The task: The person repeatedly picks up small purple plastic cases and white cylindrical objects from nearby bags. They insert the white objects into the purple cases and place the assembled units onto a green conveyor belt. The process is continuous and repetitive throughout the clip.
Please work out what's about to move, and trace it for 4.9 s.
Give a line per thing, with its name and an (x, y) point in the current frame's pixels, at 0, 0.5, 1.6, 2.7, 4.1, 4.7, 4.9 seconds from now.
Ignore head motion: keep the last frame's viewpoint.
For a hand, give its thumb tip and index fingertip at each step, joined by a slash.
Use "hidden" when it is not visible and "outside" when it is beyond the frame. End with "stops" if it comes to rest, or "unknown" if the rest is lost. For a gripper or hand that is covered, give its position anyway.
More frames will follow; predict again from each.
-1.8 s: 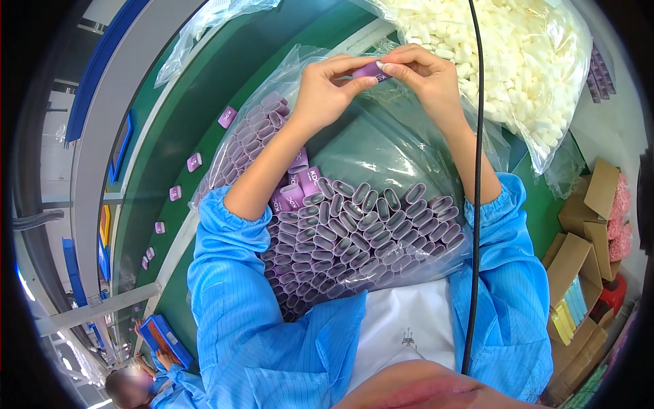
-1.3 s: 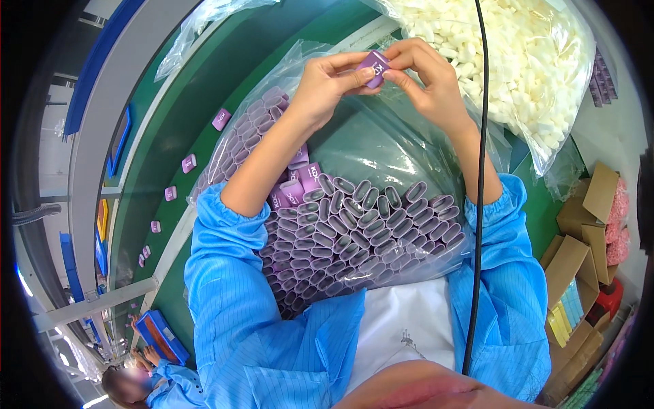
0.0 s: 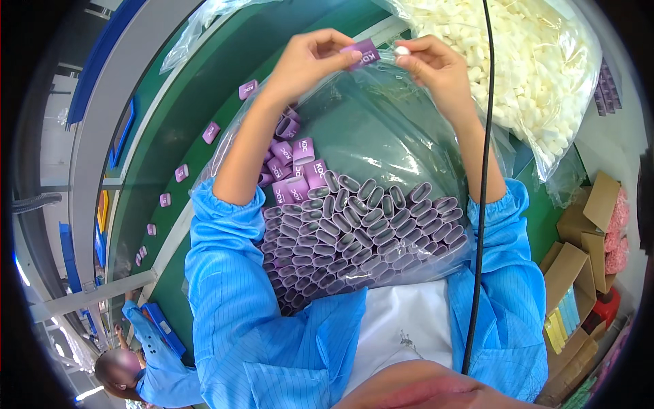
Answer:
purple plastic case: (361, 54) (384, 68) (218, 127) stops
purple plastic case: (304, 150) (304, 150) (304, 150) (378, 73) (373, 74) (279, 81) (249, 87)
white plastic insert: hidden hidden hidden (393, 59) (375, 66) hidden hidden
left hand: (358, 63)/(357, 55) (378, 74)/(381, 58) (306, 128)/(301, 108) (388, 85)/(383, 63) (361, 69)/(367, 54) (296, 102)/(302, 82) (291, 103)/(296, 88)
right hand: (401, 57)/(399, 48) (405, 68)/(403, 57) (429, 75)/(431, 71) (396, 66)/(388, 51) (405, 77)/(404, 68) (447, 67)/(447, 64) (446, 65)/(448, 62)

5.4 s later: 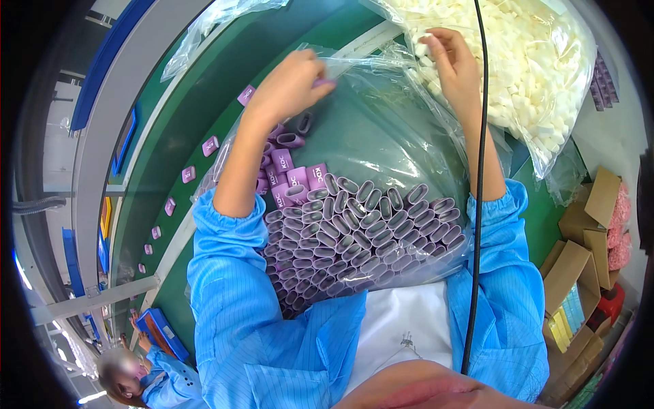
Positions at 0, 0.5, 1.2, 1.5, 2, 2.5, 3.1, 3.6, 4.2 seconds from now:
purple plastic case: (321, 83) (371, 70) (367, 71) (374, 75) (370, 70) (255, 54) (212, 130) stops
purple plastic case: (305, 123) (305, 123) (305, 123) (305, 123) (305, 123) (305, 123) (341, 126) (374, 85) (375, 83)
white plastic insert: (424, 38) (385, 61) (384, 65) (388, 66) (378, 69) hidden hidden hidden hidden
left hand: (324, 85)/(320, 79) (372, 70)/(370, 62) (368, 65)/(376, 58) (372, 70)/(378, 63) (357, 61)/(378, 64) (255, 46)/(256, 52) (344, 138)/(335, 117) (386, 95)/(380, 78) (381, 93)/(379, 77)
right hand: (426, 41)/(425, 38) (393, 69)/(384, 57) (393, 72)/(391, 65) (390, 69)/(387, 66) (385, 90)/(387, 78) (443, 51)/(447, 49) (438, 62)/(447, 61) (394, 79)/(390, 74) (390, 89)/(394, 81)

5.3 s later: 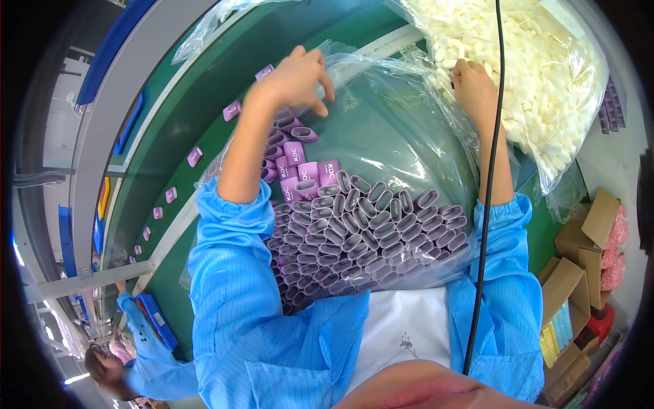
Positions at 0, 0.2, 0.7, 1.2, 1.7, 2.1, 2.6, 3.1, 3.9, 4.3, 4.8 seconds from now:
purple plastic case: hidden hidden (398, 56) (415, 65) (356, 41) (260, 83) stops
purple plastic case: (305, 134) (305, 134) (305, 134) (305, 134) (305, 134) (305, 134) (355, 96) (396, 80) (396, 70) (345, 33) (303, 56)
white plastic insert: hidden hidden hidden hidden hidden hidden (430, 65) (406, 73) (401, 64) hidden hidden
left hand: (311, 111)/(320, 93) (297, 100)/(300, 78) (387, 68)/(385, 54) (399, 71)/(402, 62) (340, 42)/(342, 41) (273, 74)/(268, 50) (352, 105)/(349, 93) (392, 82)/(399, 66) (389, 71)/(399, 56) (326, 34)/(336, 23) (296, 93)/(297, 81)
right hand: (457, 77)/(461, 76) (456, 77)/(460, 76) (419, 69)/(419, 60) (418, 77)/(424, 72) (452, 60)/(454, 60) (454, 82)/(457, 77) (429, 71)/(433, 68) (414, 79)/(413, 73) (410, 83)/(409, 67) (452, 63)/(453, 51) (460, 71)/(472, 73)

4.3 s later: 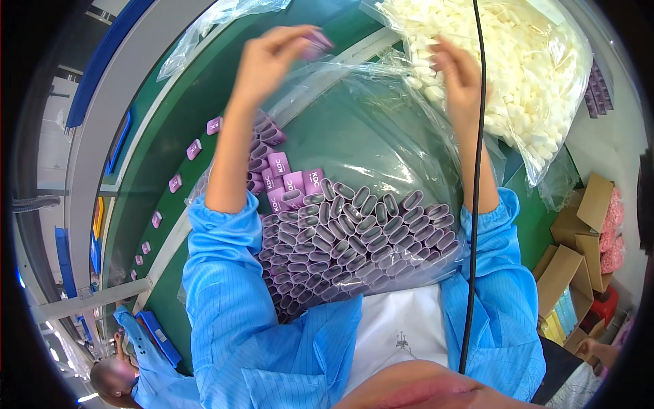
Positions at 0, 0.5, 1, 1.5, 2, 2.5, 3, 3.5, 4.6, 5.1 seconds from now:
purple plastic case: (315, 43) (272, 72) (220, 118) stops
purple plastic case: hidden (275, 135) (344, 69) (371, 80) (376, 80) (374, 78) (363, 63) (214, 126) stops
white plastic insert: hidden hidden (412, 53) (388, 74) (388, 69) (378, 75) (363, 62) hidden hidden hidden
left hand: (299, 45)/(307, 34) (274, 106)/(275, 94) (345, 87)/(347, 72) (374, 85)/(376, 69) (369, 77)/(375, 65) (364, 81)/(369, 65) (340, 59)/(344, 48) (255, 96)/(252, 86) (359, 95)/(359, 77) (357, 95)/(358, 80)
right hand: (426, 62)/(427, 50) (438, 69)/(450, 70) (417, 60)/(418, 56) (392, 81)/(391, 74) (386, 90)/(390, 79) (378, 95)/(391, 86) (398, 77)/(412, 63) (433, 75)/(434, 68) (377, 89)/(376, 83) (371, 99)/(383, 96)

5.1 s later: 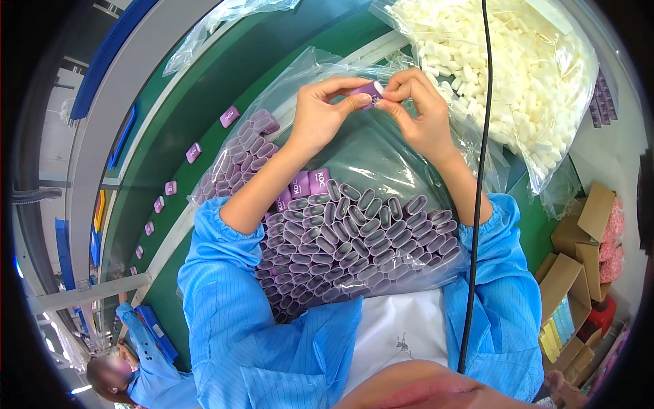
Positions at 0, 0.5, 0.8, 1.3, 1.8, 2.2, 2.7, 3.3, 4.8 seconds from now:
purple plastic case: (366, 95) (377, 93) (377, 93) (379, 96) (235, 106) (217, 123) stops
purple plastic case: hidden hidden hidden hidden hidden hidden (326, 106) (346, 103) (213, 120)
white plastic insert: hidden hidden hidden hidden hidden hidden (375, 70) (358, 99) hidden
left hand: (367, 97)/(369, 82) (368, 97)/(372, 81) (369, 94)/(371, 79) (368, 94)/(372, 80) (237, 94)/(237, 91) (274, 129)/(275, 113) (322, 112)/(313, 98) (346, 111)/(350, 95) (289, 125)/(293, 114)
right hand: (381, 102)/(393, 99) (380, 101)/(393, 97) (381, 100)/(389, 87) (379, 103)/(389, 92) (432, 68)/(434, 66) (434, 72)/(435, 66) (385, 78)/(386, 63) (367, 103)/(364, 96) (450, 90)/(442, 82)

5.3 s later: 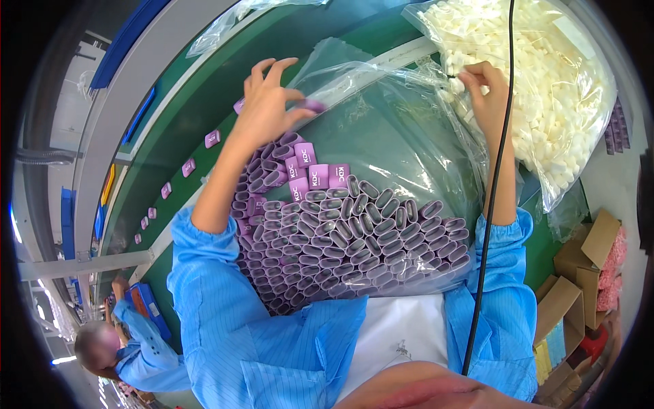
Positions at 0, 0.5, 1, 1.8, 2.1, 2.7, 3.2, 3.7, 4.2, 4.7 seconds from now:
purple plastic case: (311, 105) (387, 90) (390, 91) (259, 102) (248, 115) stops
purple plastic case: (339, 175) (339, 175) (339, 175) (339, 175) (339, 175) (361, 113) (365, 121) (366, 121) (360, 105) (247, 106)
white plastic insert: (457, 78) (400, 89) (400, 88) hidden hidden hidden hidden hidden hidden hidden
white plastic insert: hidden hidden hidden hidden hidden (464, 68) (367, 117) (368, 117) (361, 100) hidden
left hand: (308, 114)/(303, 101) (376, 105)/(376, 100) (374, 96)/(383, 111) (255, 98)/(243, 112) (326, 140)/(322, 128) (377, 122)/(369, 106) (383, 135)/(375, 119) (382, 133)/(374, 121) (363, 112)/(361, 92) (251, 92)/(249, 86)
right hand: (458, 77)/(463, 71) (405, 96)/(403, 87) (402, 105)/(406, 97) (463, 81)/(464, 78) (455, 80)/(458, 77) (464, 73)/(463, 68) (379, 119)/(370, 112) (382, 126)/(378, 118) (429, 77)/(432, 69) (466, 81)/(469, 76)

